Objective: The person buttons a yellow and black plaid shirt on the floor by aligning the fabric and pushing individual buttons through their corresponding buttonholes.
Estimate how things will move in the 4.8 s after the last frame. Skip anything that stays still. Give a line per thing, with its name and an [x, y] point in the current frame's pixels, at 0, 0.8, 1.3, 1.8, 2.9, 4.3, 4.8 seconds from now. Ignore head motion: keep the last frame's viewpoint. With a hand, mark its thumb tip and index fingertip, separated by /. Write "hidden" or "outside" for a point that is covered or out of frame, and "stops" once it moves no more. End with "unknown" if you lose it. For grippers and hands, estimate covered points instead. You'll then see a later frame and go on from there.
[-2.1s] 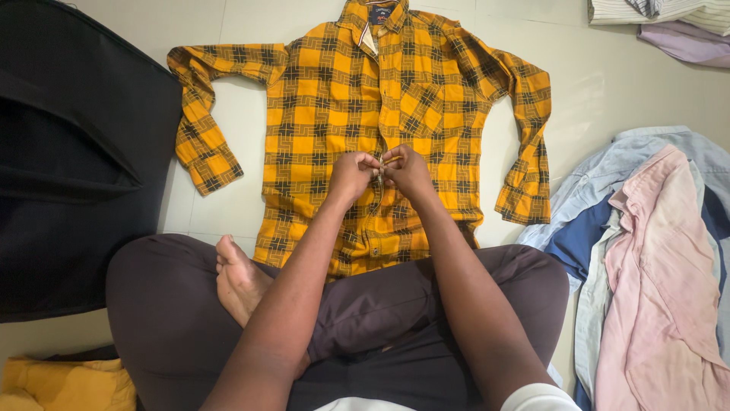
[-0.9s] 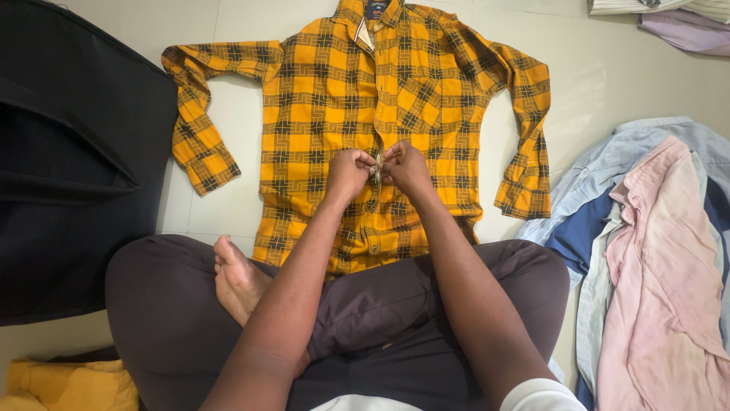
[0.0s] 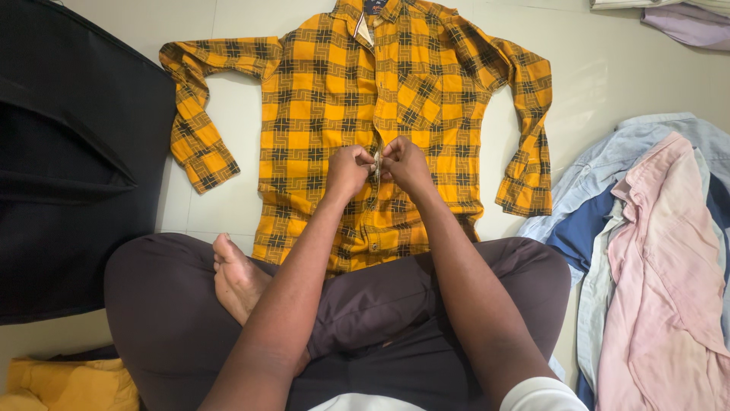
yellow and black plaid shirt: [372, 130] [372, 131] [372, 131] [372, 130] [371, 135] [372, 150] [370, 148]
left hand: [372, 166]/[371, 163] [370, 162]/[370, 162] [371, 164]/[371, 166] [370, 164]/[367, 163] [371, 179]/[353, 153] [363, 154]/[360, 149] [368, 158]/[366, 154]
right hand: [384, 160]/[387, 155] [380, 166]/[385, 159] [378, 169]/[384, 163] [379, 171]/[380, 164] [392, 168]/[406, 139] [371, 169]/[382, 152] [384, 158]/[390, 146]

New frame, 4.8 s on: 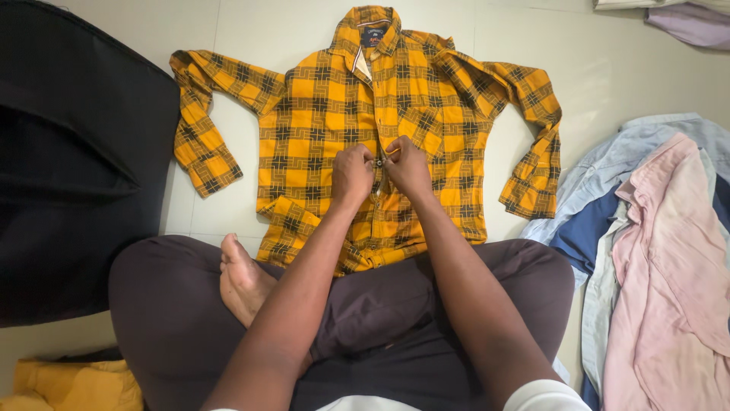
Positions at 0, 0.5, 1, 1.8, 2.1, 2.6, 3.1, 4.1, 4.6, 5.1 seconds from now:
right hand: [387, 161]/[392, 149] [386, 163]/[387, 154] [385, 156]/[381, 155] [387, 156]/[386, 154] [379, 156]/[380, 158] [380, 158]/[380, 154] [384, 156]/[386, 144] [379, 159]/[381, 151] [383, 159]/[385, 149] [383, 158]/[386, 146]

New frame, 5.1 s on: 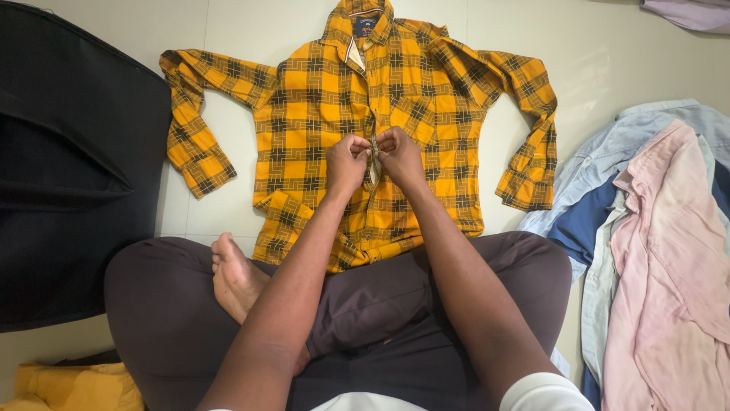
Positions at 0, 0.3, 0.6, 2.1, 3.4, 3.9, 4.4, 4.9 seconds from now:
right hand: [378, 153]/[380, 141] [377, 150]/[381, 141] [379, 151]/[381, 141] [376, 149]/[378, 141] [373, 151]/[373, 146] [364, 186]/[379, 183] [374, 179]/[379, 181] [375, 152]/[377, 154]

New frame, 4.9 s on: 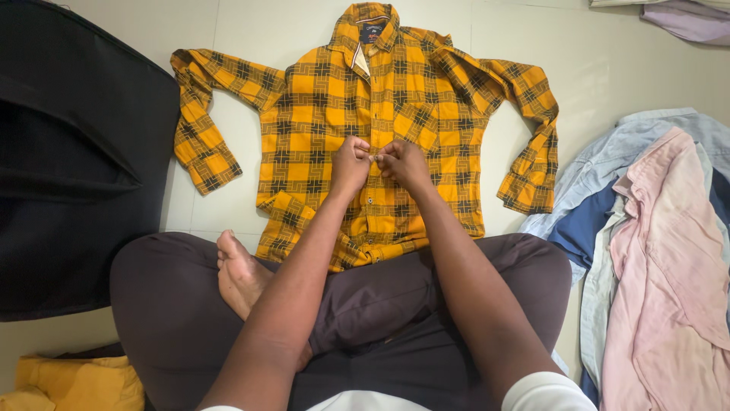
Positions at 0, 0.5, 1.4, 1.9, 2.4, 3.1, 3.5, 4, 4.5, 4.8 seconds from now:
yellow and black plaid shirt: [372, 147] [374, 149] [372, 148] [369, 175] [372, 172] [373, 162] [375, 172] stops
left hand: [369, 156]/[366, 146] [372, 163]/[363, 161] [376, 163]/[361, 157] [373, 206]/[342, 170] [321, 142]/[291, 123] [320, 121]/[283, 92] [324, 149]/[275, 122] [374, 195]/[347, 155] [378, 149]/[375, 149] [379, 159]/[374, 156]
right hand: [381, 155]/[382, 157] [389, 162]/[400, 142] [389, 150]/[399, 141] [390, 183]/[416, 159] [435, 144]/[455, 133] [442, 131]/[464, 109] [430, 162]/[460, 130] [398, 183]/[410, 167] [392, 169]/[398, 157] [396, 159]/[398, 156]

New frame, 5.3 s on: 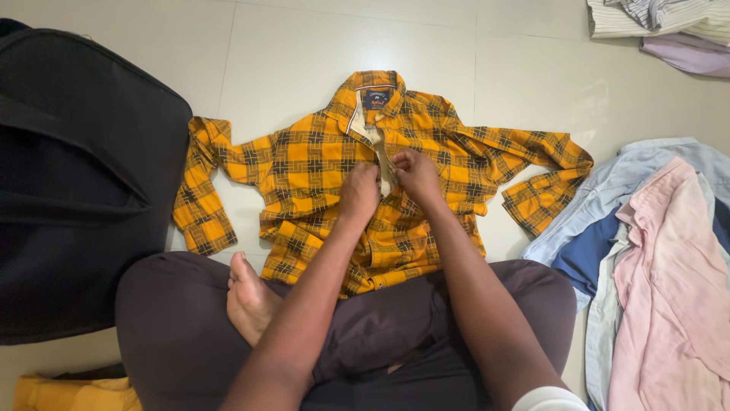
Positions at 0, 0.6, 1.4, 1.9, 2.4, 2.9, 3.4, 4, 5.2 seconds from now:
left hand: [371, 178]/[374, 168] [376, 168]/[374, 165] [377, 167]/[372, 164] [372, 167]/[367, 164] [378, 165]/[377, 160] stops
right hand: [395, 170]/[393, 160] [395, 172]/[385, 166] [381, 170]/[378, 166] [397, 168]/[391, 161] [387, 167]/[386, 159] [392, 163]/[395, 154] [384, 165]/[388, 155] stops

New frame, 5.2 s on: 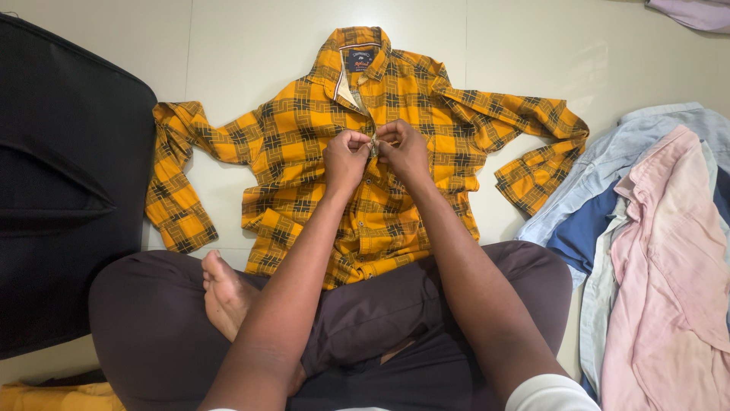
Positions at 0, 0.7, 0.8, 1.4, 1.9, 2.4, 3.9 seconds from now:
yellow and black plaid shirt: [362, 164] [361, 163] [361, 163] [362, 162] [362, 164] [360, 163] [372, 178]
left hand: [369, 143]/[367, 140] [368, 142]/[366, 138] [369, 140]/[367, 139] [367, 140]/[363, 136] [366, 143]/[363, 137] [366, 145]/[359, 137] [307, 126]/[298, 138]
right hand: [380, 143]/[380, 134] [374, 143]/[378, 134] [375, 143]/[379, 134] [374, 146]/[376, 141] [375, 148]/[374, 143] [384, 147]/[384, 135] [459, 119]/[460, 113]

